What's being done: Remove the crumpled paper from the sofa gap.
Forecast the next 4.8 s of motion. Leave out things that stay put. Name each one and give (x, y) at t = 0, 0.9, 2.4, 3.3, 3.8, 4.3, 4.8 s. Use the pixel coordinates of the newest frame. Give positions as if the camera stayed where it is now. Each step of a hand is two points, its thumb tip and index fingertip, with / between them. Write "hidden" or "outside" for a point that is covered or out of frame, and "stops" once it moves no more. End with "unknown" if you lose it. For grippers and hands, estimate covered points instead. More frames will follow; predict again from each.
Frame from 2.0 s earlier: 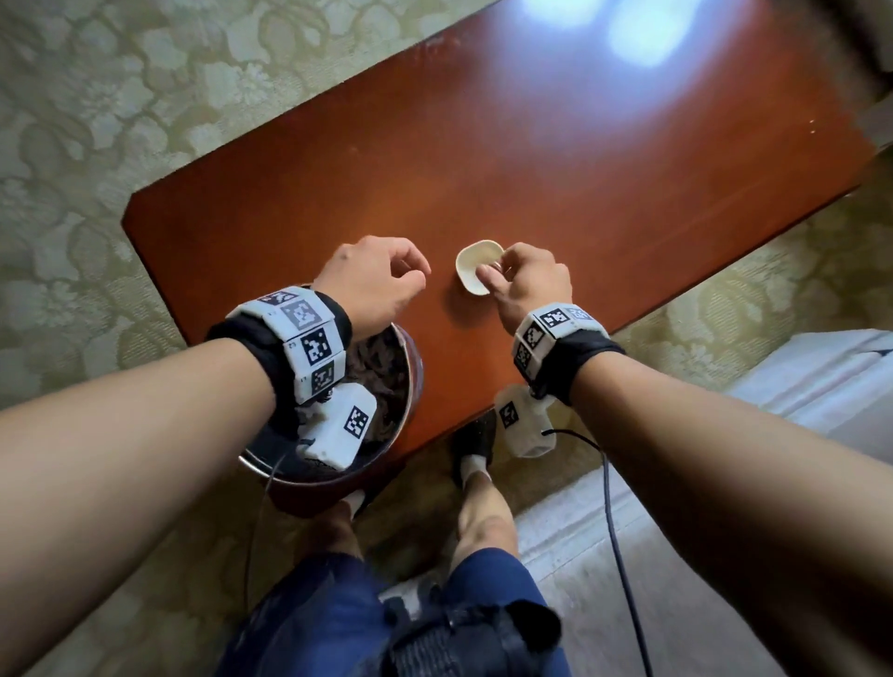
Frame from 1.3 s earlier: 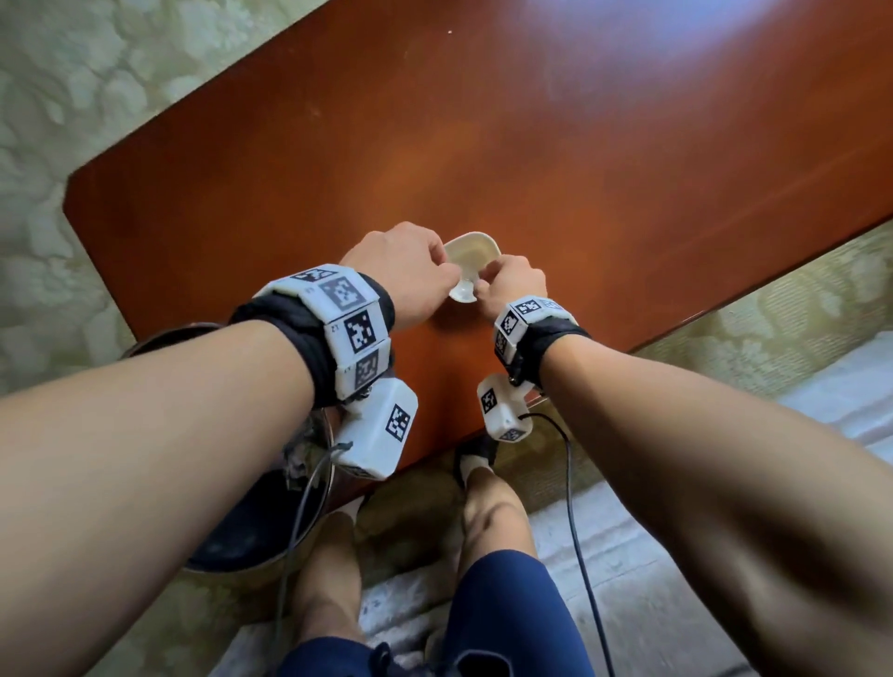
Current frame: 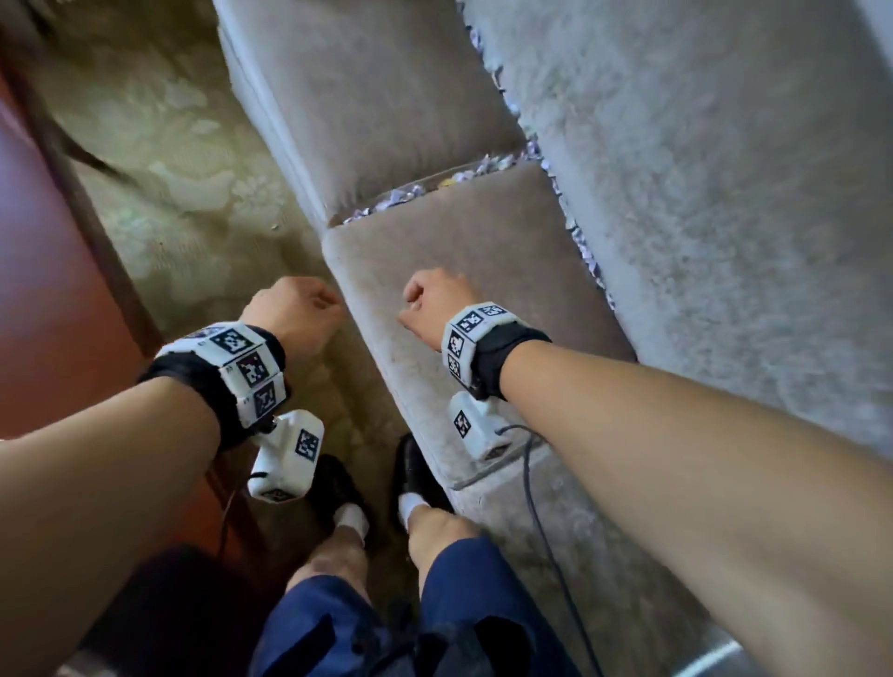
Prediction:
bunch of crumpled lilac paper: hidden (604, 252) (604, 252) (604, 252) (593, 244) (599, 255) (596, 273)
left hand: (341, 307)/(346, 315) (609, 287)/(614, 292) (607, 283)/(612, 281) (593, 275)/(585, 274) (561, 233)/(567, 232) (578, 234)/(577, 234) (581, 238)/(584, 236)
right hand: (406, 312)/(401, 304) (615, 322)/(612, 324) (616, 312)/(610, 317) (607, 283)/(605, 288) (586, 249)/(588, 255) (593, 265)/(589, 282) (588, 282)/(583, 292)

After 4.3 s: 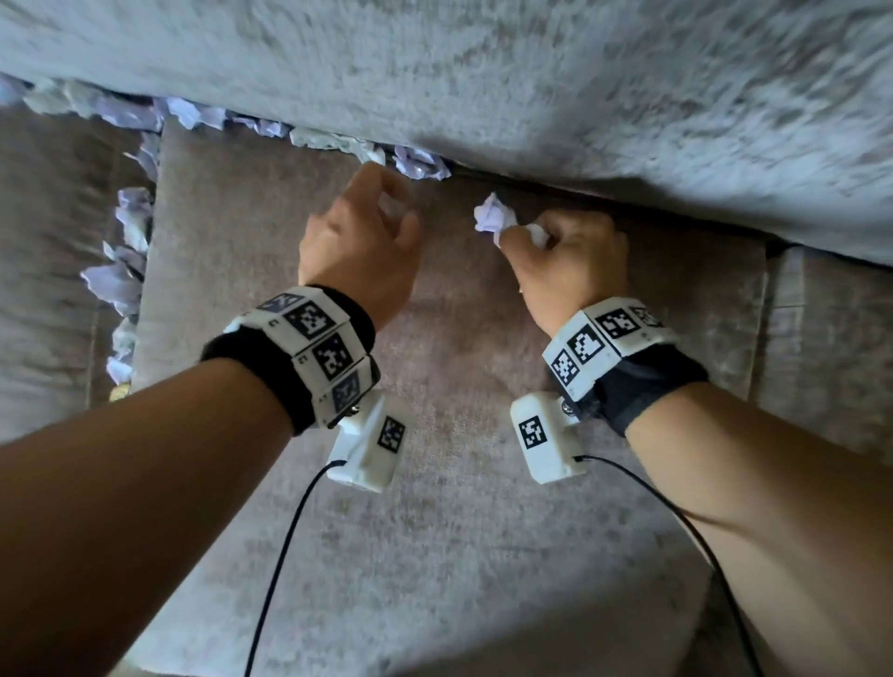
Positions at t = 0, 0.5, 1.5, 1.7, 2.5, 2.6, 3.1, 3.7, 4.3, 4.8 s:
bunch of crumpled lilac paper: (498, 218) (534, 256) (384, 246) (376, 226) (417, 298) (422, 295) (432, 289) (428, 293) (436, 329) (403, 343)
bunch of crumpled white and lilac paper: (335, 142) (335, 142) (335, 142) (335, 142) (331, 144) (367, 165) (365, 176) (362, 169) (315, 227) (307, 345)
left hand: (409, 207)/(409, 198) (427, 184)/(430, 154) (285, 253)/(280, 269) (254, 269)/(254, 276) (366, 200)/(390, 147) (374, 191)/(391, 155) (343, 165)/(353, 156) (347, 156)/(357, 157) (301, 231)/(286, 241) (284, 263)/(281, 294)
right hand: (510, 220)/(539, 269) (534, 264)/(545, 291) (368, 193)/(388, 164) (374, 166)/(404, 191) (422, 238)/(428, 304) (424, 239)/(430, 306) (425, 233)/(416, 296) (423, 234)/(417, 297) (433, 265)/(435, 325) (413, 304)/(407, 352)

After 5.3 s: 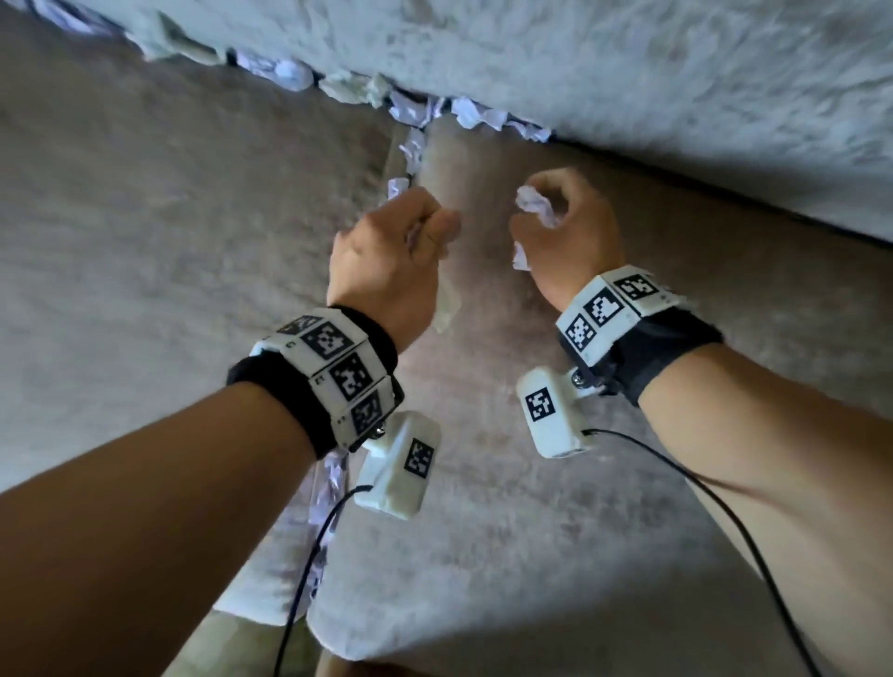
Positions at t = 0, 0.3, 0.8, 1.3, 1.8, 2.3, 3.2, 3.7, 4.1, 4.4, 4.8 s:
bunch of crumpled lilac paper: (533, 212) (502, 160) (501, 115) (601, 161) (654, 200) (647, 211) (639, 207) (580, 209) (451, 220) (443, 233) (431, 164)
bunch of crumpled white and lilac paper: (445, 300) (402, 283) (398, 263) (463, 240) (482, 223) (484, 232) (485, 242) (482, 212) (344, 287) (322, 315) (311, 276)
left hand: (447, 208)/(446, 235) (391, 175)/(394, 213) (399, 169)/(410, 189) (476, 145)/(495, 127) (533, 148)/(529, 134) (542, 151)/(525, 156) (533, 173)/(536, 146) (511, 209)/(488, 243) (341, 202)/(360, 246) (310, 234)/(306, 250) (283, 202)/(290, 203)
right hand: (532, 218)/(520, 198) (477, 154)/(477, 119) (499, 106)/(503, 146) (579, 162)/(588, 193) (635, 200)/(646, 233) (637, 215)/(648, 239) (624, 214)/(641, 242) (579, 197)/(562, 215) (436, 209)/(449, 247) (441, 240)/(443, 227) (424, 157)/(425, 157)

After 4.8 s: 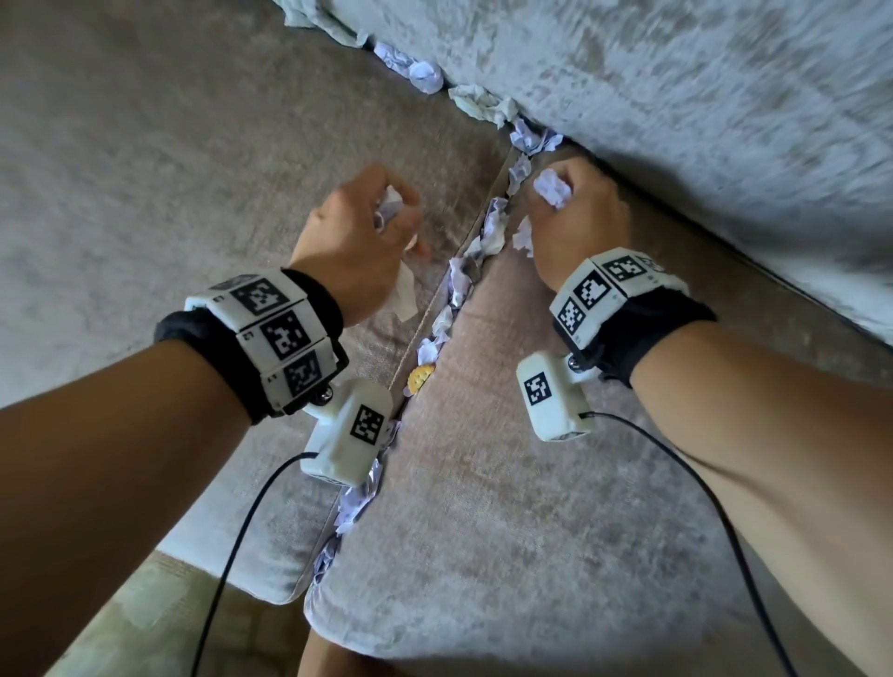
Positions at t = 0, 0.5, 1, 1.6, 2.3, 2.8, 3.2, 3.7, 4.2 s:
bunch of crumpled lilac paper: (546, 197) (527, 133) (589, 181) (637, 244) (567, 223) (497, 231) (513, 227) (585, 264) (588, 277)
bunch of crumpled white and lilac paper: (402, 272) (405, 248) (463, 164) (531, 176) (432, 228) (406, 212) (435, 218) (473, 257) hidden
left hand: (410, 201)/(416, 204) (430, 181)/(436, 199) (480, 159)/(493, 158) (531, 181)/(524, 183) (452, 148)/(445, 172) (430, 201)/(427, 224) (476, 216)/(455, 232) (495, 277)/(487, 257) (474, 265)/(464, 258)
right hand: (543, 190)/(540, 189) (532, 140)/(537, 162) (600, 157)/(593, 153) (657, 210)/(644, 245) (563, 203)/(565, 226) (502, 210)/(503, 218) (516, 210)/(520, 228) (586, 258)/(608, 288) (590, 275)/(615, 302)

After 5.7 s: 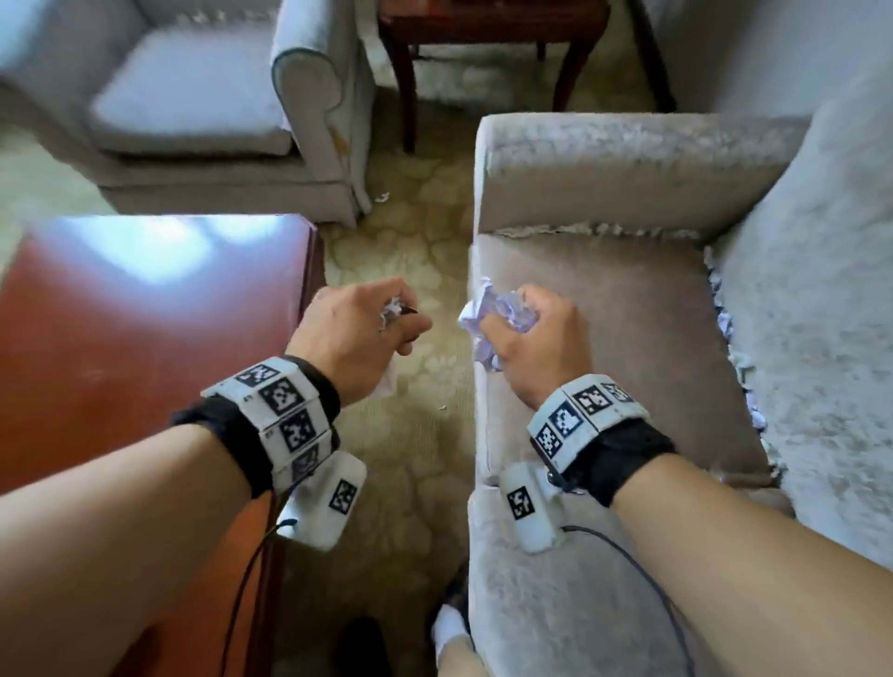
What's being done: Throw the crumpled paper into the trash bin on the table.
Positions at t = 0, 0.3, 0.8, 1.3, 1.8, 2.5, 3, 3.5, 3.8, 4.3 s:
bunch of crumpled lilac paper: (494, 318) (13, 375) hidden outside outside hidden hidden hidden hidden hidden
bunch of crumpled white and lilac paper: (393, 314) outside hidden outside outside outside outside hidden hidden hidden
left hand: (427, 315)/(416, 323) outside unknown
right hand: (488, 317)/(519, 337) (4, 383)/(44, 391) unknown

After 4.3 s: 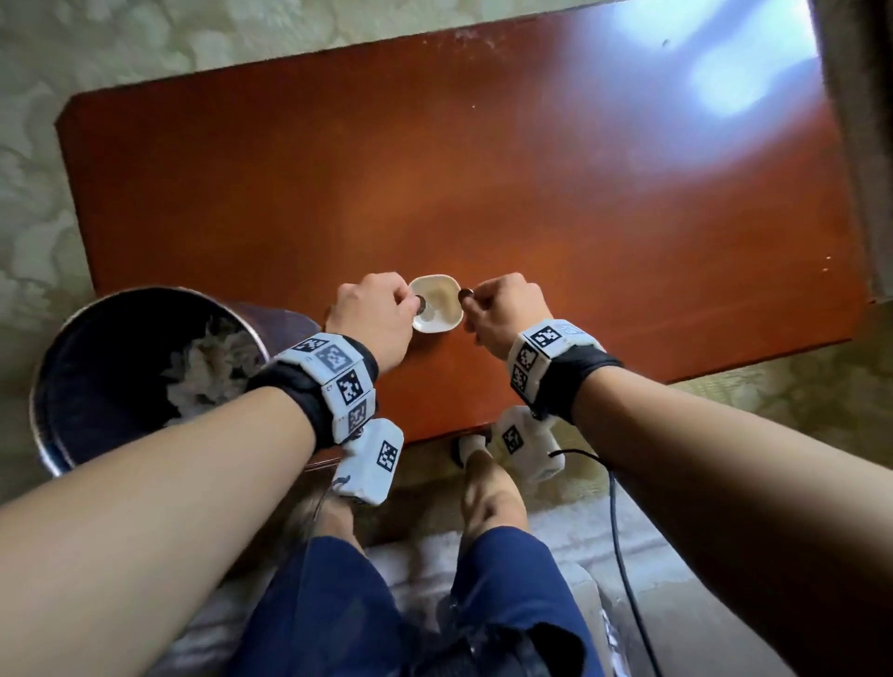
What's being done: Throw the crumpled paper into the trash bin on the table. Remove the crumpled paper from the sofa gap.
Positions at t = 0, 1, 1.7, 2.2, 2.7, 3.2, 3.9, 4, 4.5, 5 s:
small silver coin: (419, 303) (440, 303) hidden hidden hidden hidden hidden hidden hidden hidden
left hand: (414, 289)/(413, 306) (431, 302)/(440, 310) (615, 425)/(602, 427) outside outside outside outside outside outside outside
right hand: (461, 291)/(468, 319) (490, 319)/(492, 321) (651, 473)/(642, 468) outside outside outside outside outside outside outside

